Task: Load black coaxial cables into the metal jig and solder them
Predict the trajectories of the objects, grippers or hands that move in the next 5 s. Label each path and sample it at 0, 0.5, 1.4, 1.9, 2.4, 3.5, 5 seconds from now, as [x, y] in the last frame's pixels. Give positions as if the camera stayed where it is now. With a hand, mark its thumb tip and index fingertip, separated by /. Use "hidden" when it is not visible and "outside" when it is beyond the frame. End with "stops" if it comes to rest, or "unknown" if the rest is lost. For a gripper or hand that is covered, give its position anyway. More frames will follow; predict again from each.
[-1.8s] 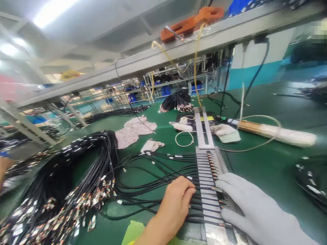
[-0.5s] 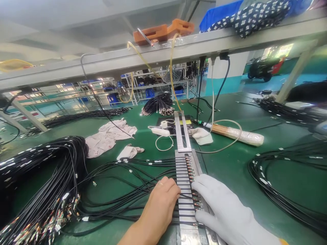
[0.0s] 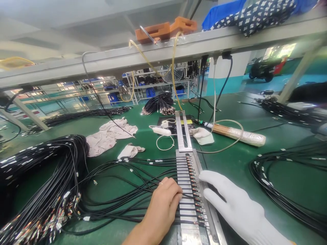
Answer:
black coaxial cable: [142, 189] [142, 191] [144, 189] [145, 195] [142, 200] [138, 209] [138, 220]
left hand: [179, 192]/[182, 200] [179, 195]/[181, 203] [178, 193]/[182, 200] [175, 205]/[182, 196] [173, 201]/[185, 196] [170, 216]/[174, 225] [178, 219]/[186, 231]
right hand: [208, 188]/[199, 177] [203, 190]/[196, 177] [198, 188]/[193, 170] [196, 192]/[191, 172] [192, 191]/[188, 169] [192, 186]/[189, 168] [200, 202]/[190, 176]

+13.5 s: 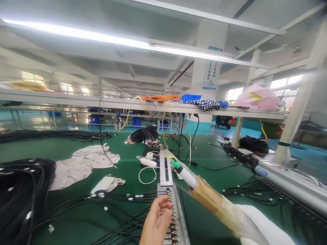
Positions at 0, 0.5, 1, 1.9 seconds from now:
tape-wrapped tube sleeve: hidden [197, 199] [190, 189] [189, 190]
dispensing syringe with green cap: hidden [158, 195] [153, 190] [154, 189]
left hand: [166, 207]/[168, 199] [159, 194]/[156, 193] [153, 191]/[149, 188] [153, 190]/[146, 189]

